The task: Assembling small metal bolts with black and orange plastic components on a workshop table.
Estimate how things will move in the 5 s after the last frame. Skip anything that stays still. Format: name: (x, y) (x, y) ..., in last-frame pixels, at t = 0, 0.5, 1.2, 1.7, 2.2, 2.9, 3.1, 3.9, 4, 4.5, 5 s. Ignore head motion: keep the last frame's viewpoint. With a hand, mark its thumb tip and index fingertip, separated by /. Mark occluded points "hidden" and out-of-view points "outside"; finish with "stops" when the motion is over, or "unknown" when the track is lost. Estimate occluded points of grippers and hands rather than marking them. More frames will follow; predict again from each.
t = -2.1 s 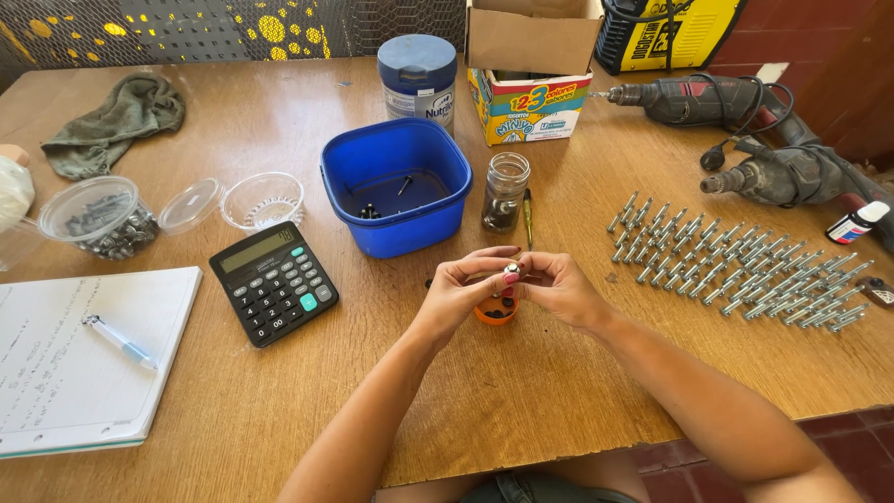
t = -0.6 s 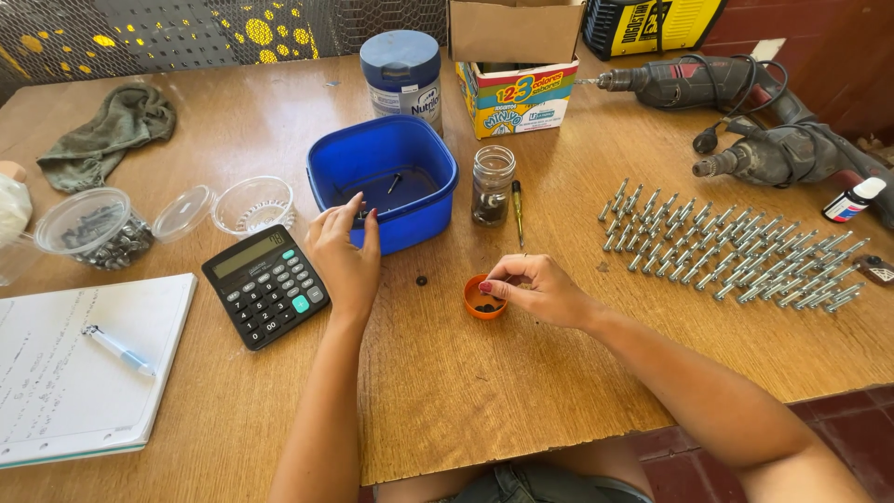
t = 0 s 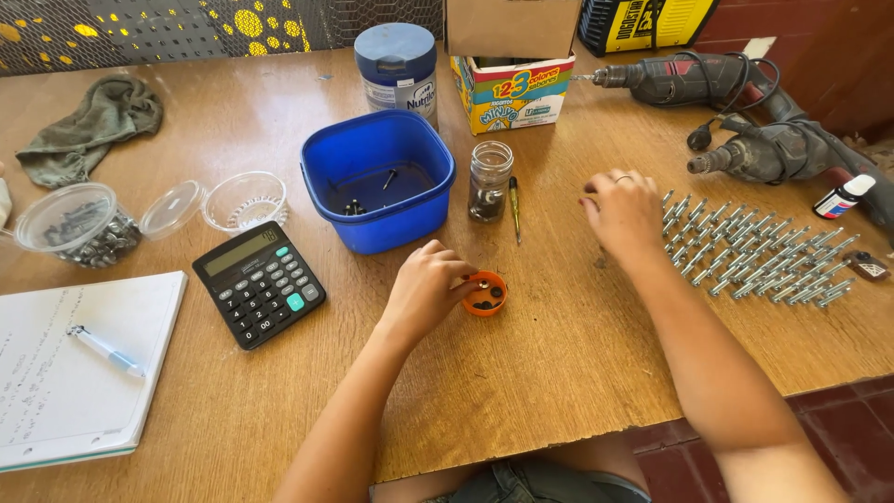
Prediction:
silver hex-head bolt: (604, 207) (601, 207) (602, 202) (556, 205) (515, 256) (508, 260) (500, 252) (490, 261) stops
left hand: (476, 288)/(474, 275) (486, 284)/(486, 281) (480, 291)/(482, 289) (479, 295)/(484, 292) (477, 306)/(483, 298) (485, 262)/(487, 244) (478, 254)/(479, 242) (475, 256)/(483, 241) (477, 257)/(487, 243) (489, 259)/(483, 241) (493, 261)/(485, 245)
right hand: (583, 203)/(588, 192) (604, 200)/(605, 193) (602, 198)/(601, 193) (558, 199)/(556, 195) (516, 247)/(512, 244) (502, 268)/(502, 262) (503, 253)/(495, 251) (490, 263)/(486, 260) (491, 262)/(486, 259) (496, 254)/(496, 250) (499, 255)/(497, 251)

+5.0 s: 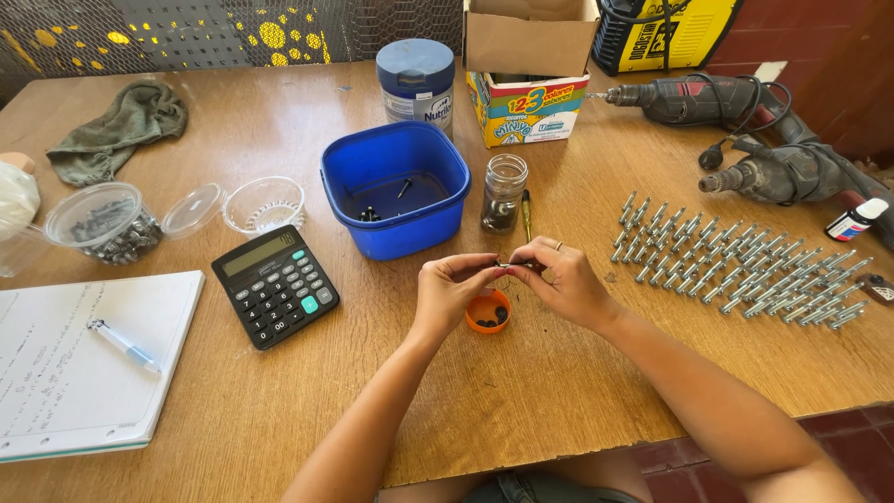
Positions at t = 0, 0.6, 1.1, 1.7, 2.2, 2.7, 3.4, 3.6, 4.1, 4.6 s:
right hand: (510, 267)/(508, 263) (515, 262)/(512, 247) (520, 252)/(515, 257) (517, 250)/(514, 277) (506, 269)/(509, 258) (511, 263)/(506, 256) (513, 258)/(504, 263) (510, 268)/(509, 253) (517, 252)/(519, 285) (508, 265)/(509, 252)

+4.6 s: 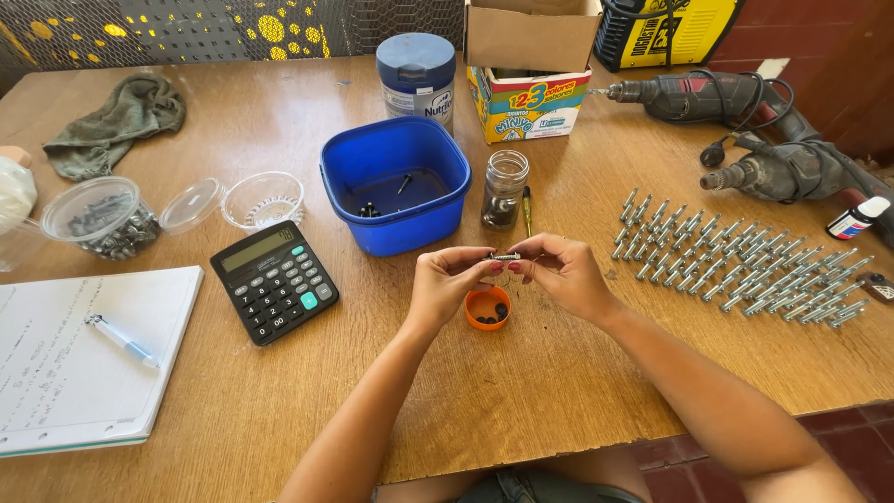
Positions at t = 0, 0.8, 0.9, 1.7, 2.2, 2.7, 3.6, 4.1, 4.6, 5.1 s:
right hand: (510, 261)/(510, 248) (510, 260)/(511, 249) (511, 259)/(512, 252) (505, 265)/(508, 249) (516, 247)/(521, 285) (509, 261)/(507, 261) (512, 258)/(509, 257) (512, 260)/(507, 263) (511, 257)/(512, 283) (512, 259)/(504, 265)

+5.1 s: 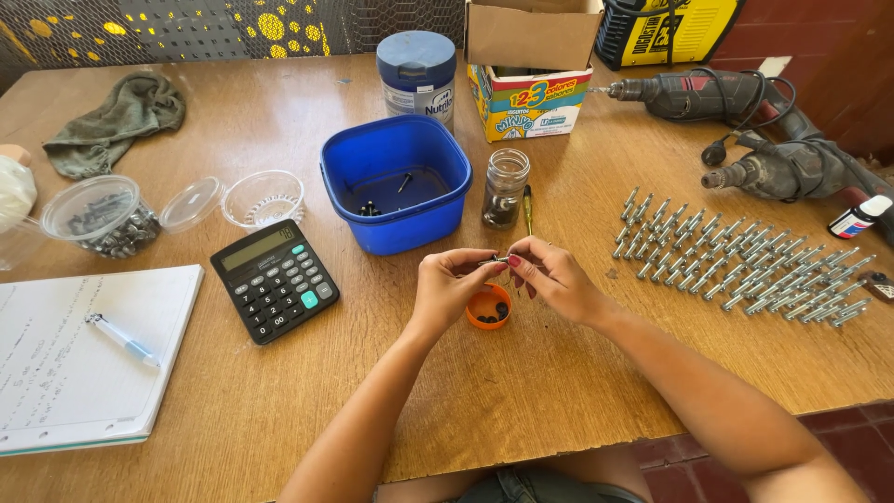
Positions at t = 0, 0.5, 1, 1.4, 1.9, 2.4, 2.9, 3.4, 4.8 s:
silver hex-head bolt: (500, 260) (504, 267) (500, 266) (507, 271) (506, 254) (505, 254) (509, 257) (510, 257) (519, 267)
small black washer: (496, 258) (502, 267) (501, 265) (506, 271) (507, 260) (508, 261) (512, 263) (512, 263) (520, 273)
left hand: (504, 267)/(496, 252) (512, 275)/(506, 254) (507, 273)/(504, 254) (512, 280)/(512, 259) (510, 264)/(508, 248) (508, 269)/(508, 254) (514, 272)/(517, 256) (514, 272)/(517, 257) (521, 280)/(524, 264)
right hand: (513, 258)/(505, 264) (517, 249)/(524, 289) (513, 254)/(514, 281) (518, 245)/(534, 288) (512, 262)/(496, 261) (513, 269)/(501, 268) (515, 274)/(498, 271) (513, 273)/(504, 271) (517, 287)/(517, 278)

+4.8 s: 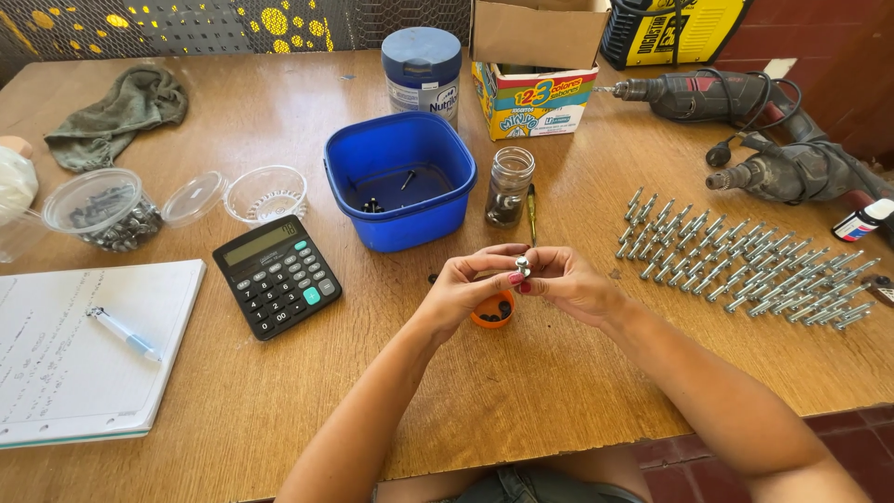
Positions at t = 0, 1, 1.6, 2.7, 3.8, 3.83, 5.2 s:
right hand: (520, 286)/(520, 276) (518, 270)/(502, 266) stops

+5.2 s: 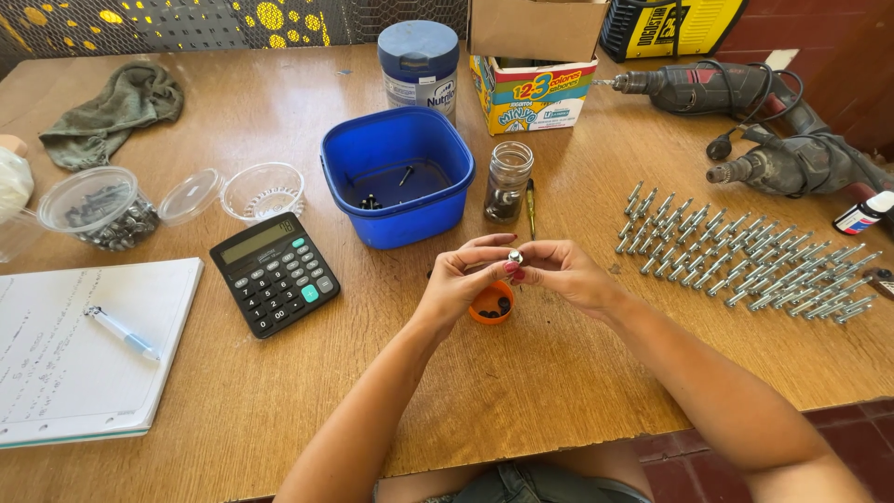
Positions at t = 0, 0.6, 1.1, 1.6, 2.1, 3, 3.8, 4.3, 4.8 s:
silver hex-head bolt: (514, 258) (515, 258) (512, 256) (513, 255) (515, 260) (515, 259) (507, 254) (500, 250) (411, 198)
small black washer: (515, 261) (516, 261) (514, 259) (515, 258) (516, 262) (516, 262) (507, 257) (495, 250) (408, 198)
left hand: (520, 267)/(517, 249) (520, 265)/(517, 248) (516, 264)/(515, 247) (516, 263)/(515, 246) (519, 266)/(518, 249) (519, 266)/(516, 249) (514, 262)/(512, 245) (502, 259)/(494, 243) (410, 206)/(403, 192)
right hand: (511, 271)/(507, 262) (510, 277)/(508, 265) (509, 271)/(507, 262) (508, 267)/(499, 264) (506, 277)/(509, 267) (503, 279)/(506, 266) (499, 274)/(501, 258) (508, 254)/(509, 246) (512, 249)/(512, 242)

